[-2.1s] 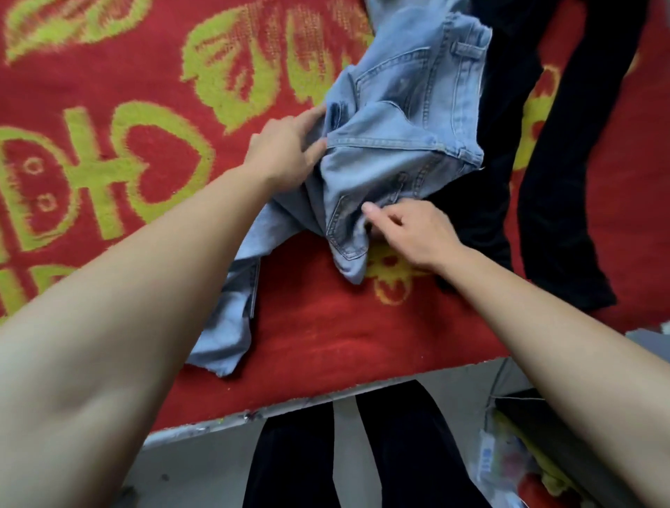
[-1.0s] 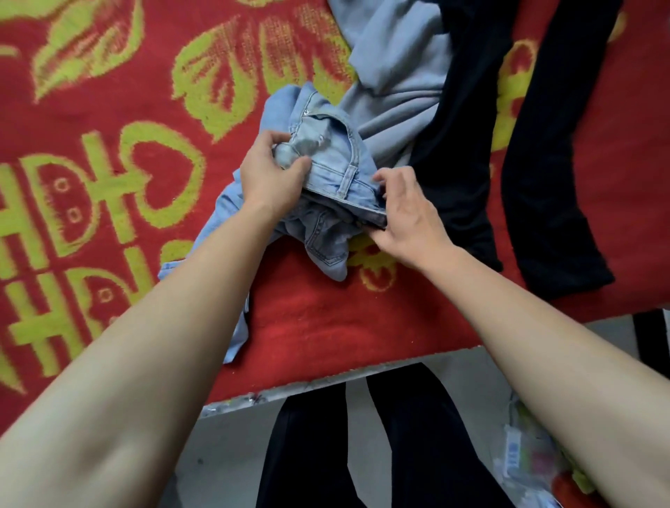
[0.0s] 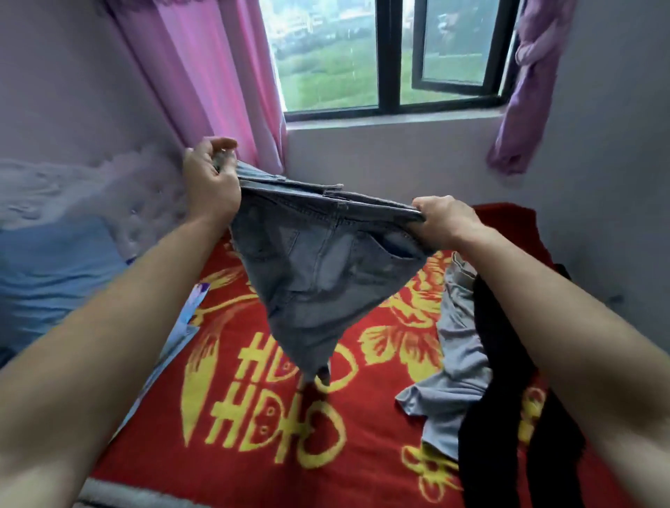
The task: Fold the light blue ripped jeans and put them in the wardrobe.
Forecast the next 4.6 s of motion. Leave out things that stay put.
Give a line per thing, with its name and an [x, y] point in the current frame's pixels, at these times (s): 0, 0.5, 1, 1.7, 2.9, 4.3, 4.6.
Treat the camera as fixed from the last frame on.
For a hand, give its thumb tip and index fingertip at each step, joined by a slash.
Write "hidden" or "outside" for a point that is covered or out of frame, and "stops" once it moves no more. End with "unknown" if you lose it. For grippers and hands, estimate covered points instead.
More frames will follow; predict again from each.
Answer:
light blue ripped jeans: [314, 267] [239, 259] [209, 351] [303, 244] [303, 395] [313, 451] [309, 455]
left hand: [228, 158]/[235, 146] [102, 180]/[111, 165] [135, 238]/[151, 221] [221, 158]/[232, 150] [231, 450]/[236, 451] outside outside
right hand: [401, 220]/[415, 223] [360, 148]/[366, 118] [306, 247]/[335, 237] [385, 140]/[375, 132] [352, 479]/[350, 475] outside outside

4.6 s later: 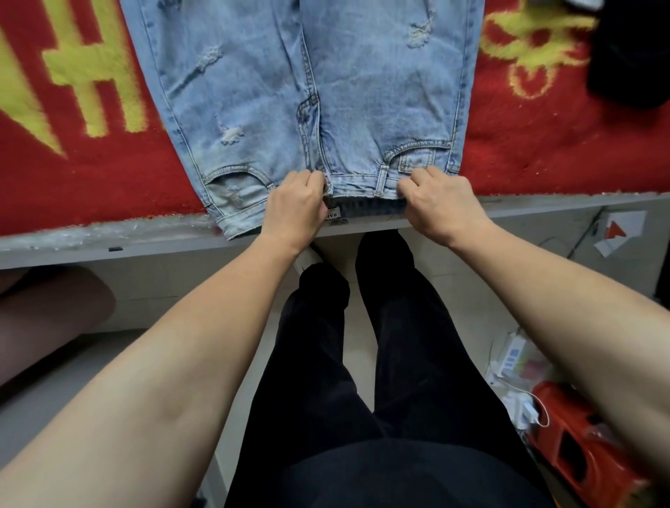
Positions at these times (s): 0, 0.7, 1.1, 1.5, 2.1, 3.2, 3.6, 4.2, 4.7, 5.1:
light blue ripped jeans: [309, 94] [312, 90] [311, 90] [318, 50] [231, 13] [225, 59] [242, 80] [234, 53] [230, 23] outside
left hand: [306, 201]/[310, 192] [338, 195]/[333, 188] [466, 163]/[447, 168] [459, 170]/[445, 171] [235, 163]/[241, 175] [211, 177]/[193, 185] [229, 215]/[217, 231] [192, 149]/[188, 148] outside/[184, 7] outside
right hand: [419, 200]/[415, 194] [463, 98]/[461, 103] [470, 41]/[469, 51] outside/[473, 7] outside [282, 96]/[325, 114] [297, 183]/[315, 201] [312, 96]/[327, 89] outside outside

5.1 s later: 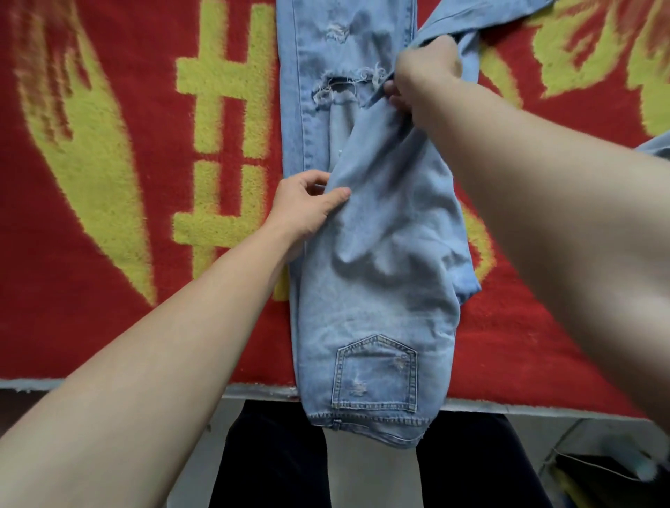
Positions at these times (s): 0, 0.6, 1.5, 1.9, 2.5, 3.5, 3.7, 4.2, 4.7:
light blue ripped jeans: [377, 204] [362, 198] [363, 139] [361, 121] [359, 113] [360, 165] [357, 171] [357, 208] [372, 248]
left hand: [349, 190]/[345, 189] [303, 183]/[296, 178] [305, 37]/[296, 58] [289, 42]/[285, 63] [289, 44]/[284, 62] [284, 41]/[276, 56] [265, 47]/[259, 53] [317, 223]/[288, 189] [335, 393]/[294, 372]
right hand: [405, 52]/[405, 55] [295, 33]/[293, 30] outside outside outside [359, 34]/outside [377, 135]/[392, 86] [371, 241]/[382, 192] [424, 392]/[460, 345]

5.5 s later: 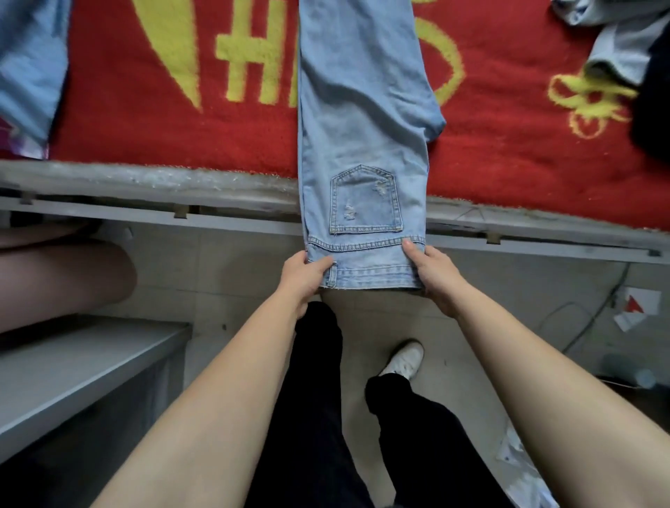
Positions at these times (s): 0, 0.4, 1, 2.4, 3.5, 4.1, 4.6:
light blue ripped jeans: [361, 120] [386, 70] [358, 17] [366, 35] [354, 27] stops
left hand: [333, 260]/[330, 257] [326, 230]/[304, 216] [310, 10]/[301, 23] [322, 146]/[342, 117] [340, 32]/outside [343, 40]/[332, 1] [328, 4]/[316, 13]
right hand: [400, 241]/[396, 255] [436, 219]/[437, 207] [418, 4]/[422, 27] [418, 142]/[405, 128] [385, 27]/outside [377, 41]/[385, 9] outside

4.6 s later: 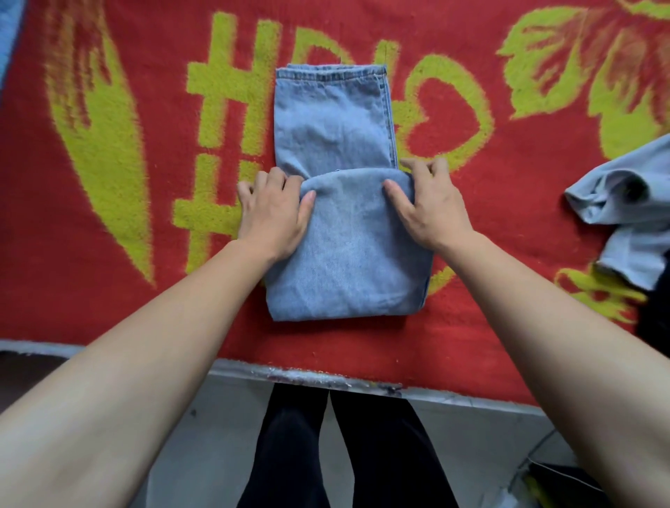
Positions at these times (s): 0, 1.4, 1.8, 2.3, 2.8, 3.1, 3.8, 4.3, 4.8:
light blue ripped jeans: [343, 209] [345, 214] [344, 214] [344, 215] [353, 243] [349, 243] [343, 242] [282, 238] hidden
left hand: [310, 190]/[297, 185] [339, 204]/[295, 210] [287, 127]/[279, 123] [309, 96]/[300, 87] [301, 194]/[300, 174] [307, 301]/[313, 284] [321, 263]/[288, 259] [204, 301]/[157, 290] unknown
right hand: [388, 183]/[402, 161] [374, 200]/[404, 191] [377, 196]/[400, 169] [370, 86]/[384, 88] [398, 189]/[408, 174] [392, 282]/[389, 272] [374, 261]/[419, 229] [335, 299]/[420, 216] unknown

